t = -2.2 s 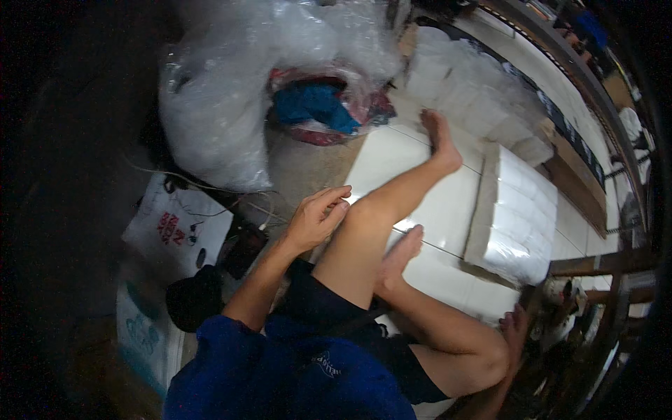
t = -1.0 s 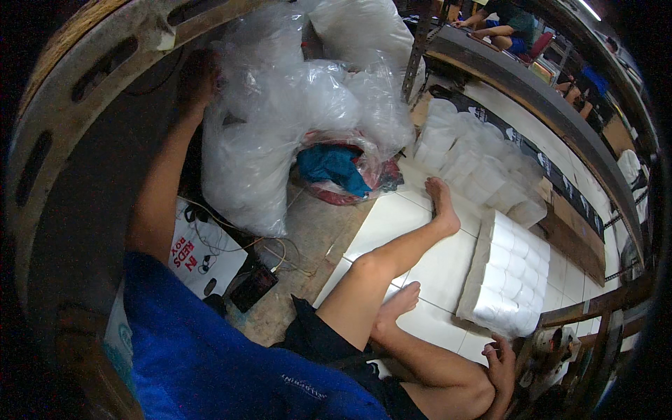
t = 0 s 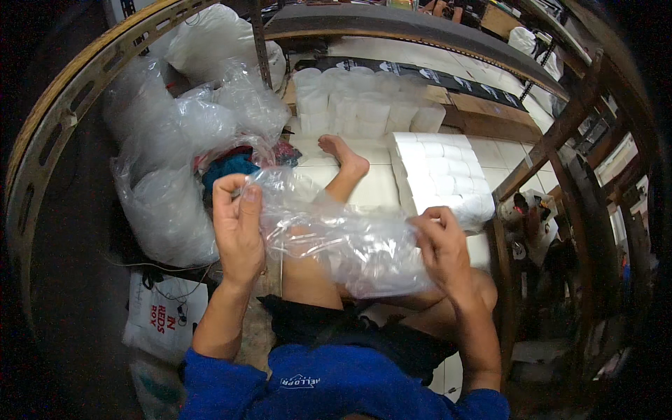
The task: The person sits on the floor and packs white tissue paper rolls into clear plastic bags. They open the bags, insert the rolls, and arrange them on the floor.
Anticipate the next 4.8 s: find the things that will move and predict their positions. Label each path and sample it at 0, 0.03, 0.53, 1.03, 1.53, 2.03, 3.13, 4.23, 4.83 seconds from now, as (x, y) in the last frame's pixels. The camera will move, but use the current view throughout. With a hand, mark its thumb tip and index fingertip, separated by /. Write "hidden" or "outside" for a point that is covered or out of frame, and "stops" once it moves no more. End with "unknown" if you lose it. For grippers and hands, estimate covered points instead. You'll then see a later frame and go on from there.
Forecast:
clear plastic bag: (341, 239) (342, 235) (374, 205) (383, 173) (333, 186) (353, 233) (336, 228) (341, 213) (341, 213)
left hand: (261, 194)/(252, 185) (267, 192)/(254, 176) (292, 174)/(281, 174) (288, 144)/(295, 128) (246, 213)/(242, 210) (267, 254)/(266, 248) (268, 269)/(272, 252) (398, 133)/(400, 130) (403, 132)/(405, 130)
right hand: (413, 239)/(413, 229) (421, 232)/(421, 222) (478, 198)/(491, 196) (491, 155)/(495, 149) (436, 216)/(437, 212) (457, 228)/(450, 216) (434, 251)/(425, 233) (440, 122)/(423, 95) (432, 124)/(423, 101)

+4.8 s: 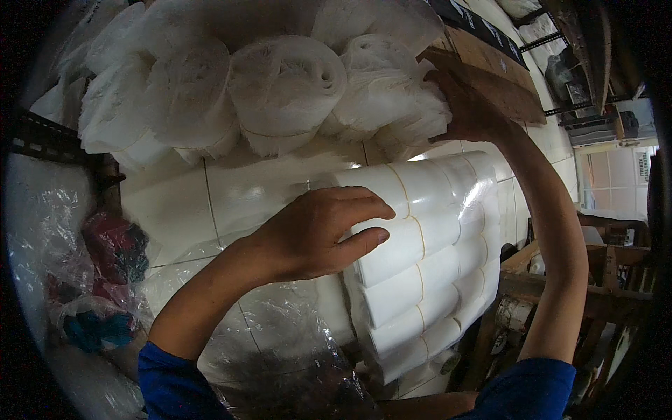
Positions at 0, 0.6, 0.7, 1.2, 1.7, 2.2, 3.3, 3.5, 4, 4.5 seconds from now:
clear plastic bag: (262, 331) (262, 331) (262, 331) (262, 331) (262, 331) (262, 331) (242, 341) (250, 351) (279, 371) outside
white roll with rubber band: (418, 118) (425, 121) (441, 112) (500, 286) outside outside outside outside outside outside
left hand: (376, 239)/(381, 218) (338, 259)/(345, 241) (326, 267)/(333, 249) outside/(295, 401) outside outside outside/(275, 418) outside outside outside
right hand: (434, 133)/(425, 73) (452, 133)/(462, 96) (465, 130)/(484, 93) (530, 334)/(554, 290) outside outside outside/(372, 417) outside outside outside/(325, 414)

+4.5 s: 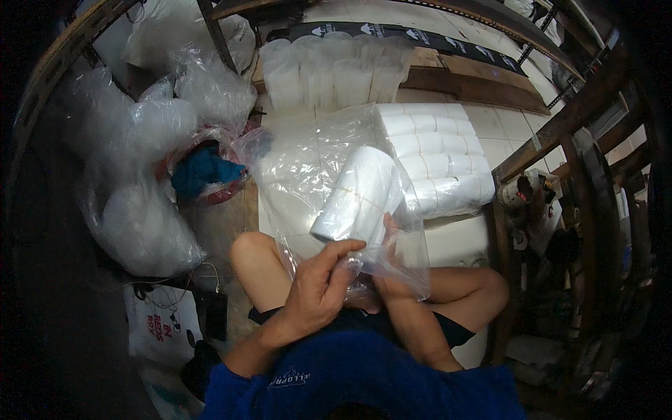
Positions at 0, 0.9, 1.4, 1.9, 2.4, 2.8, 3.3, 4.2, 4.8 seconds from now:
clear plastic bag: (326, 194) (326, 189) (334, 204) (341, 205) (340, 209) (337, 200) (342, 198) (333, 176) (330, 175)
white roll with rubber band: (359, 199) (356, 118) (346, 155) (331, 158) (334, 155) (341, 147) (340, 144) (345, 131) (348, 131)
left hand: (347, 261)/(358, 246) (305, 273)/(324, 272) (351, 282)/(359, 283) (369, 274)/(376, 277) (384, 285)/(384, 283) (378, 277)/(379, 275) (366, 262)/(356, 254) (349, 236)/(347, 229) (343, 244)/(342, 225)
right hand: (389, 217)/(359, 202) (374, 128)/(360, 122) (363, 158)/(347, 152) (347, 159)/(356, 158) (314, 180)/(344, 165) (318, 169)/(340, 159) (320, 168)/(350, 161) (328, 155)/(353, 143) (329, 152)/(358, 140)

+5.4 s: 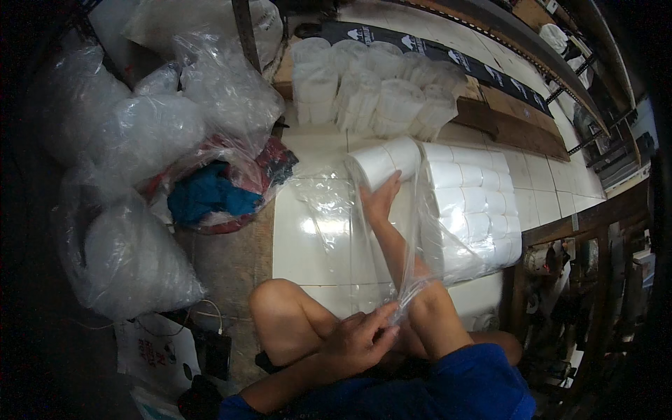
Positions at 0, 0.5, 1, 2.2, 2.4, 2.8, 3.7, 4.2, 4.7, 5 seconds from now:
clear plastic bag: (365, 226) (370, 225) (380, 229) (378, 237) stops
white roll with rubber band: (434, 115) (434, 115) (434, 115) (439, 129) (448, 131) (471, 126) (441, 337) (453, 327) (456, 316) (443, 312)
left hand: (393, 333)/(395, 304) (392, 328)/(393, 300) (368, 294)/(371, 262) (356, 262)/(354, 240) (353, 258)/(351, 236) (342, 239)/(345, 226) (414, 411)/(390, 330) (429, 375)/(400, 326) (434, 361)/(400, 328) (428, 365)/(386, 333)
right hand: (362, 186)/(400, 172) (368, 197)/(402, 177) (465, 250)/(457, 226) (442, 110)/(445, 105) (458, 119)/(463, 109) (491, 126)/(494, 122) (471, 346)/(489, 297) (492, 344)/(478, 310) (484, 340)/(466, 309) (472, 333)/(456, 306)

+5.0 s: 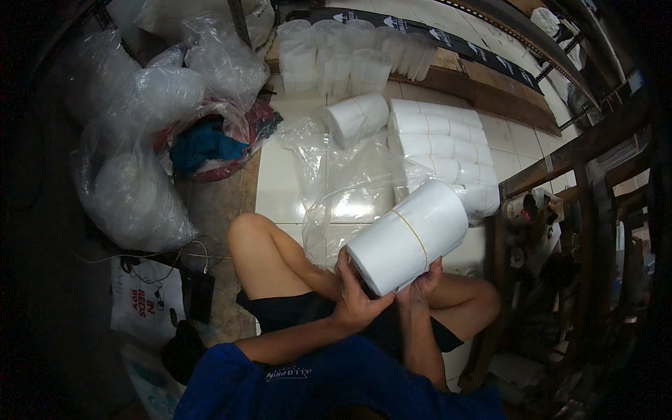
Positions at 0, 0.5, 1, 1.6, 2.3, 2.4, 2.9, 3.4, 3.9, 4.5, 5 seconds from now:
clear plastic bag: (346, 187) (346, 187) (353, 172) (347, 188) (351, 180) (352, 179) (350, 179) (340, 181) (335, 176) (332, 165) (337, 163)
white roll with rubber band: (407, 237) (413, 252) (352, 199) (314, 151) (307, 133) (305, 137) (305, 138) (309, 138) (305, 146) (296, 132) (296, 132)
left hand: (393, 291)/(345, 246) (336, 264)/(307, 220) (335, 227)/(342, 202) (356, 257)/(365, 229) (362, 245)/(366, 220) (365, 243)/(369, 218) (368, 249)/(375, 228) (360, 241)/(363, 223) (354, 218)/(359, 198) (345, 195)/(345, 174) (355, 205)/(361, 184)
right hand: (438, 257)/(421, 233) (444, 262)/(407, 230) (381, 203)/(360, 195) (335, 148)/(321, 142) (321, 131)/(313, 134) (319, 133)/(313, 140) (315, 139)/(313, 139) (316, 145)/(311, 138) (315, 146)/(311, 141) (317, 149)/(316, 151) (342, 130)/(342, 126)

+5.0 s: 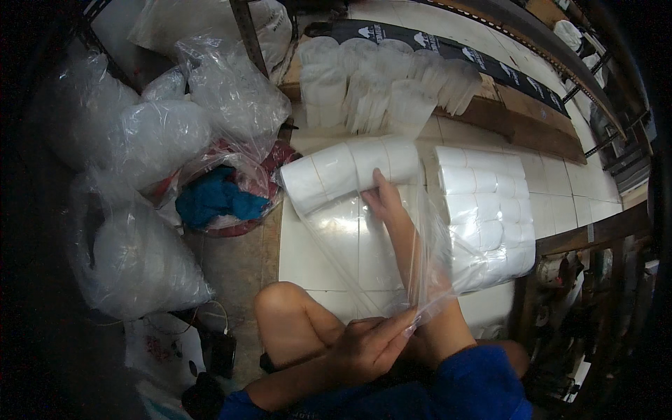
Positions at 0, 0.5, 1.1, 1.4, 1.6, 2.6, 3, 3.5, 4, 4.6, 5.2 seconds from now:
clear plastic bag: (373, 231) (446, 292) (367, 411) (366, 404) (363, 390) (372, 393) (377, 280) (376, 287) (365, 283) (350, 306) (364, 301)
white roll with rubber band: (386, 162) (398, 186) (345, 278) (334, 292) (331, 292) (338, 289) (338, 289) (328, 242) (337, 238) (343, 253) (343, 241)
white roll with rubber band: (320, 177) (346, 244) (348, 272) (348, 280) (345, 286) (349, 294) (349, 294) (351, 288) (356, 290) (359, 294) (362, 283)
left hand: (409, 331)/(418, 307) (468, 396)/(485, 369) outside/(282, 395) outside/(288, 386) outside/(306, 388) outside/(326, 387) (255, 276)/(272, 265) (323, 228)/(329, 233) (337, 238)/(343, 242) (332, 333)/(335, 317) (321, 365)/(314, 347)
right hand: (373, 178)/(372, 171) (388, 185)/(406, 180) (342, 278)/(360, 226) (336, 289)/(354, 239) (333, 289)/(364, 242) (361, 281)/(370, 277) (360, 267)/(368, 264) (341, 238)/(350, 232) (343, 232)/(362, 205) (358, 293)/(370, 280) (366, 277)/(377, 268)

